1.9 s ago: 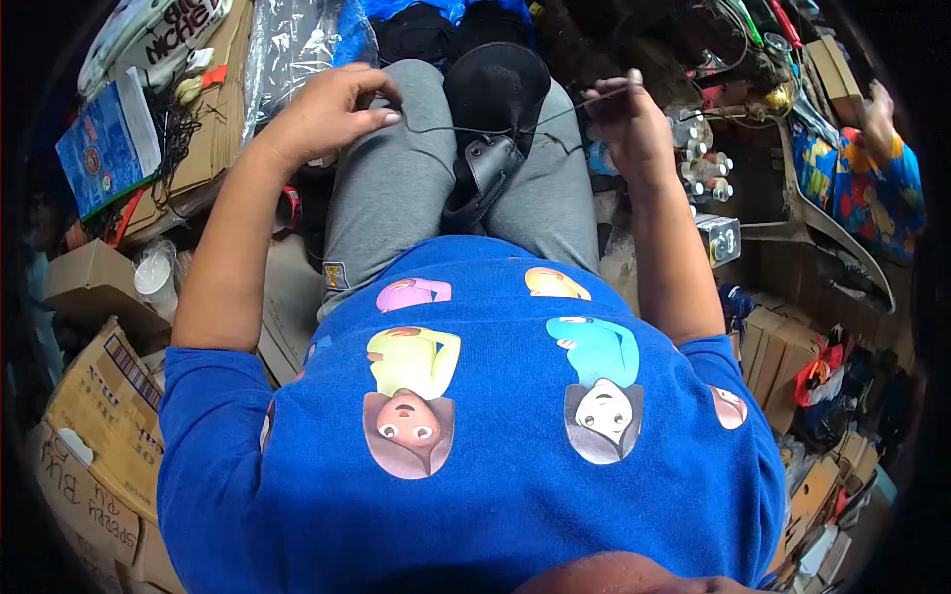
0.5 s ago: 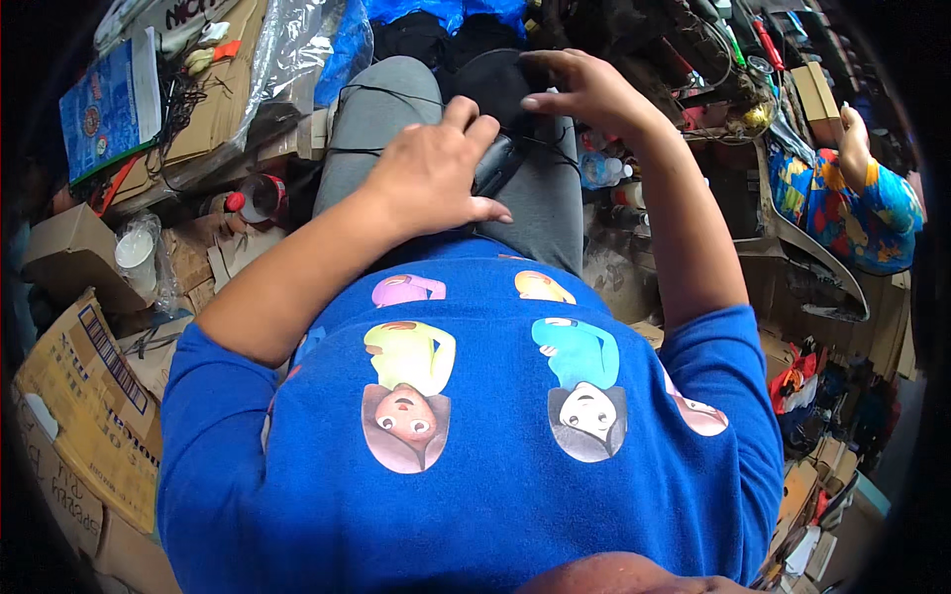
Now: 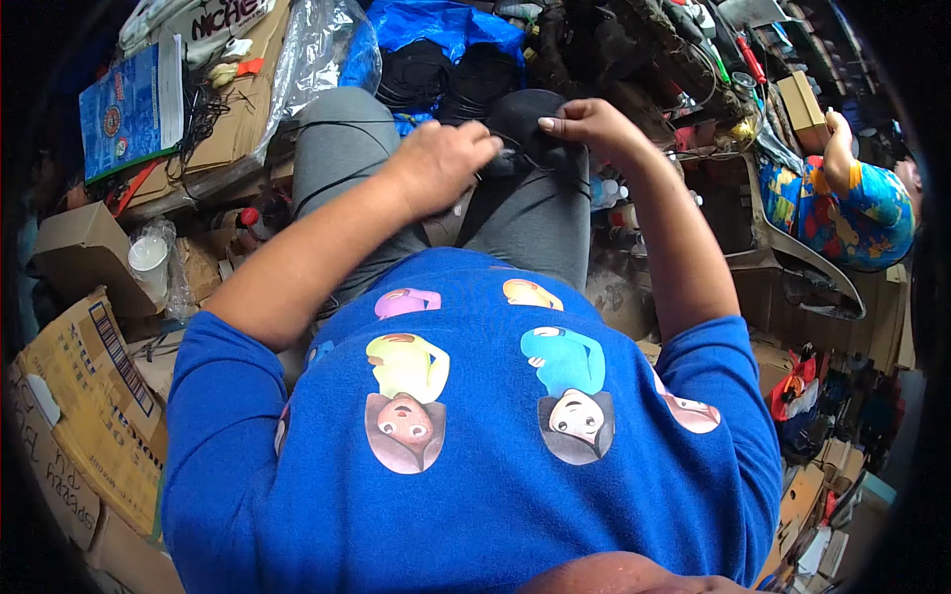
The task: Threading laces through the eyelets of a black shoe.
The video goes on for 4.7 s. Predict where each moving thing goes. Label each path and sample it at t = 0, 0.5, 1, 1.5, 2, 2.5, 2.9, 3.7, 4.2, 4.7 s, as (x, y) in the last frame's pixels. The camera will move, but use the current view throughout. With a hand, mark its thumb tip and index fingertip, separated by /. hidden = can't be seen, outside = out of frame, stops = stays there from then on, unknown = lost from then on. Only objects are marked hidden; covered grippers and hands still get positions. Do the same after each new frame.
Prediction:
black leather shoe: (513, 141) (499, 141) (511, 140) (504, 141) stops
thin black lace: (523, 157) (523, 157) (523, 157) (535, 150) (546, 158) (538, 158) (530, 149) (521, 146) (463, 108) (483, 110)
left hand: (467, 178)/(494, 145) (466, 199)/(478, 182) (488, 200)/(489, 181) (507, 133)/(506, 117) (522, 138)/(533, 117) (522, 134)/(535, 129) (507, 145)/(534, 132) (502, 140)/(528, 117) (340, 54)/(348, 40) (393, 25)/(384, 26)
right hand: (540, 126)/(558, 137) (521, 133)/(536, 137) (531, 141)/(549, 137) (540, 154)/(552, 142) (583, 172)/(587, 166) (559, 164)/(550, 154) (557, 168)/(544, 153) (538, 160)/(532, 149) (548, 188)/(528, 162) (551, 188)/(536, 165)

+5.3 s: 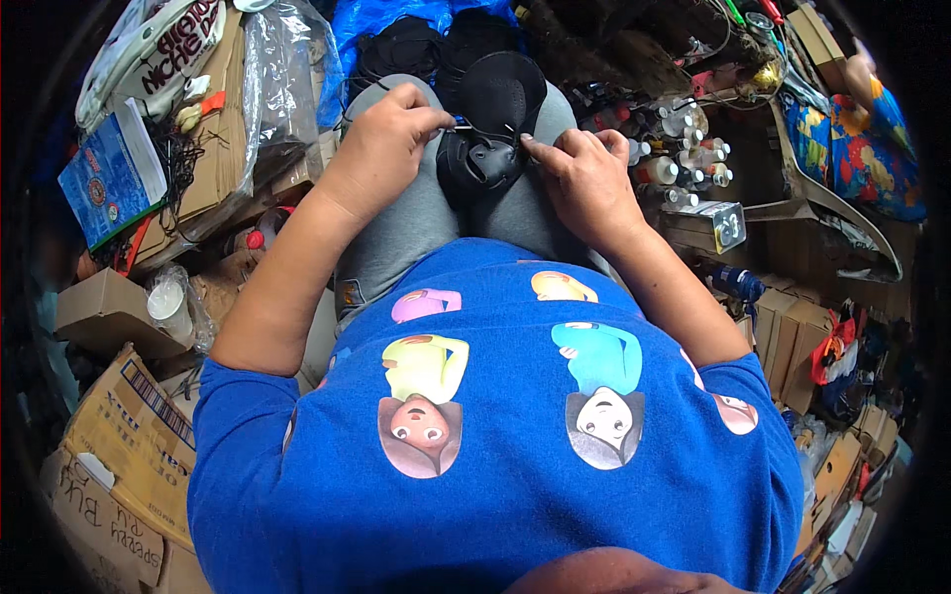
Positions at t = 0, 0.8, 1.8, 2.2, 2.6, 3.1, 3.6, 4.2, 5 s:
thin black lace: (484, 132) (510, 136) (514, 132) (514, 131) (514, 134) (529, 145) (514, 124) (517, 139) (524, 136)
left hand: (430, 133)/(449, 121) (474, 133)/(492, 125) (472, 127)/(486, 117) (488, 140)/(487, 124) (493, 131)/(489, 122) (492, 130)/(493, 123) (475, 131)/(481, 124) (300, 52)/(316, 41) (71, 130)/(64, 122)
right hand: (556, 168)/(529, 144) (562, 146)/(532, 134) (558, 148)/(542, 126) (536, 146)/(529, 124) (529, 136)/(537, 130) (577, 158)/(582, 158) (550, 134)/(546, 129) (622, 57)/(603, 58) (731, 251)/(736, 243)

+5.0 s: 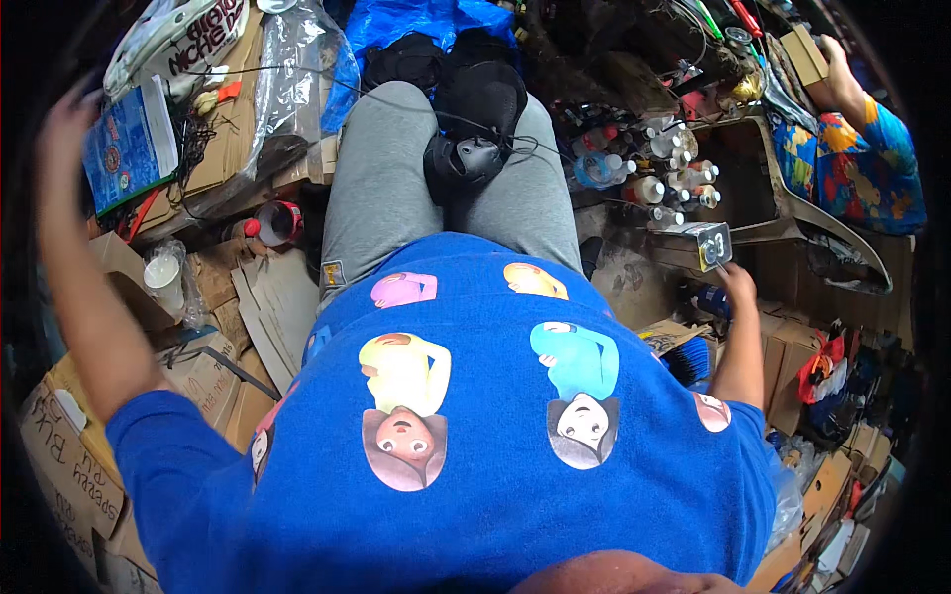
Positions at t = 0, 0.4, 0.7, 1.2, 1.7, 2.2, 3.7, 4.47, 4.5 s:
left hand: (96, 94)/(90, 86) (404, 131)/(400, 128) (333, 110)/(336, 100) (500, 135)/(497, 120) (503, 137)/(499, 131) (504, 139)/(503, 130) (488, 136)/(507, 135) (456, 127)/(466, 94) (444, 137)/(454, 106)
right hand: (715, 269)/(721, 260) (542, 155)/(552, 148) (609, 165)/(606, 151) (547, 140)/(538, 129) (530, 150)/(524, 137) (539, 155)/(529, 142) (531, 164)/(512, 147) (523, 141)/(524, 134) (529, 141)/(531, 134)

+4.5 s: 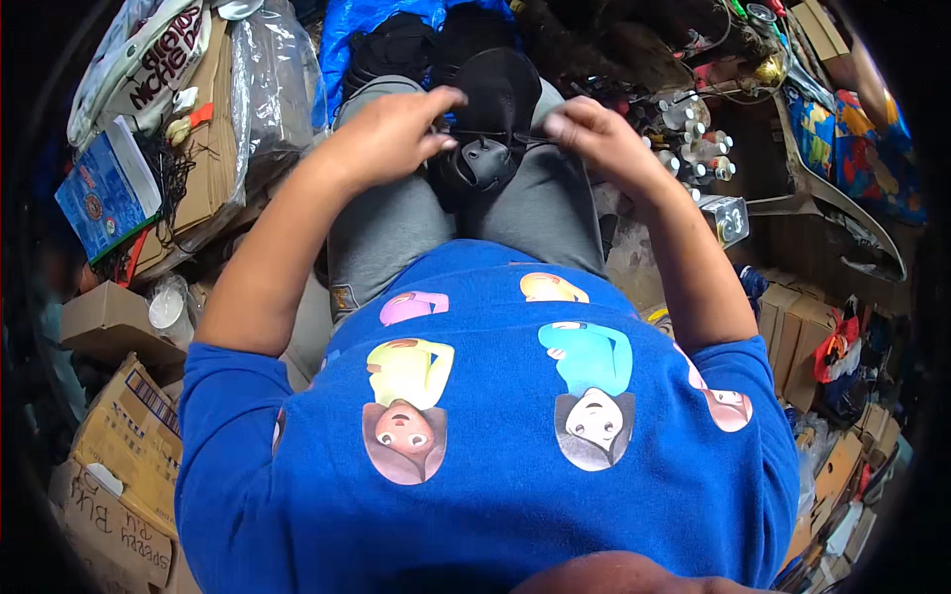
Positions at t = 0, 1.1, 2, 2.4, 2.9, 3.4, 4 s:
black leather shoe: (487, 126) (487, 126) (507, 118) (503, 119) (490, 120) (489, 116) (488, 126)
thin black lace: (508, 138) (504, 135) (525, 141) (525, 141) (525, 141) (525, 141) (535, 147)
left hand: (447, 136)/(455, 101) (268, 127)/(254, 92) (476, 168)/(500, 147) (472, 167)/(477, 144) (495, 186)/(481, 163) (495, 184)/(470, 156) (527, 119)/(530, 87)
right hand: (541, 134)/(542, 125) (637, 141)/(641, 103) (540, 117)/(539, 98) (536, 105)/(557, 121) (519, 104)/(541, 105) (529, 98)/(547, 79) (561, 154)/(558, 152)

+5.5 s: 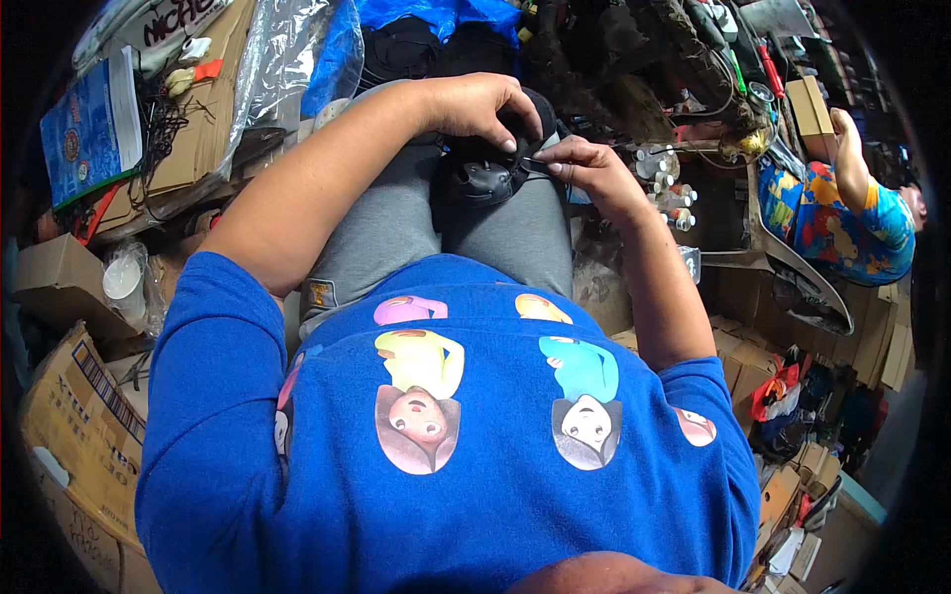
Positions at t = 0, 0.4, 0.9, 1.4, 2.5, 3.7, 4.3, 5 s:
thin black lace: (528, 160) (513, 161) (502, 161) (481, 145) (507, 160) (513, 160) (529, 166) (507, 156)
left hand: (503, 151)/(532, 138) (416, 147)/(429, 119) (416, 131)/(421, 113) (363, 88)/(395, 78) (481, 154)/(501, 148) (476, 146)/(470, 138) (490, 150)/(498, 144) (295, 96)/(300, 95)
right hand: (548, 173)/(533, 158) (543, 175)/(539, 158) (542, 194)/(525, 169) (541, 194)/(525, 168) (555, 179)/(527, 161) (547, 169)/(551, 167) (585, 143)/(587, 138) (618, 176)/(616, 172)

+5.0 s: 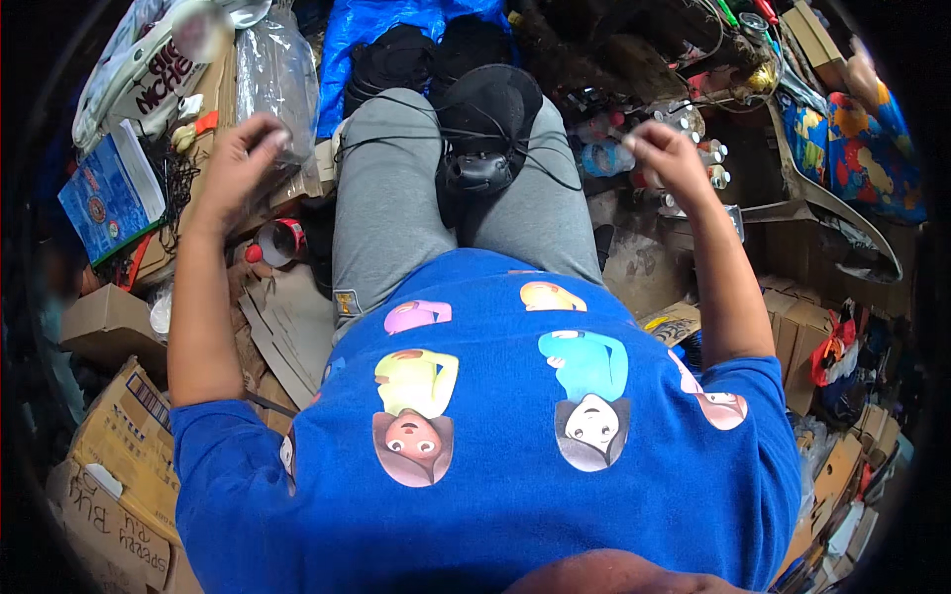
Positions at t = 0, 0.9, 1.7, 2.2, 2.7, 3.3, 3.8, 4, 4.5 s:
thin black lace: (502, 141) (513, 142) (500, 140) (530, 143) (520, 148) (511, 145) (498, 137) stops
left hand: (287, 130)/(292, 127) (137, 132)/(126, 115) (313, 135)/(312, 120) (509, 130)/(517, 105) (496, 146)/(519, 134) (492, 118)/(512, 80) (324, 110)/(319, 120) (302, 44)/(319, 72) (309, 60)/(306, 91)
right hand: (624, 139)/(622, 135) (730, 227)/(736, 208) (611, 149)/(606, 135) (558, 142)/(548, 130) (550, 163)/(532, 150) (525, 145)/(528, 136) (546, 169)/(546, 151) (564, 101)/(568, 108) (645, 124)/(644, 162)

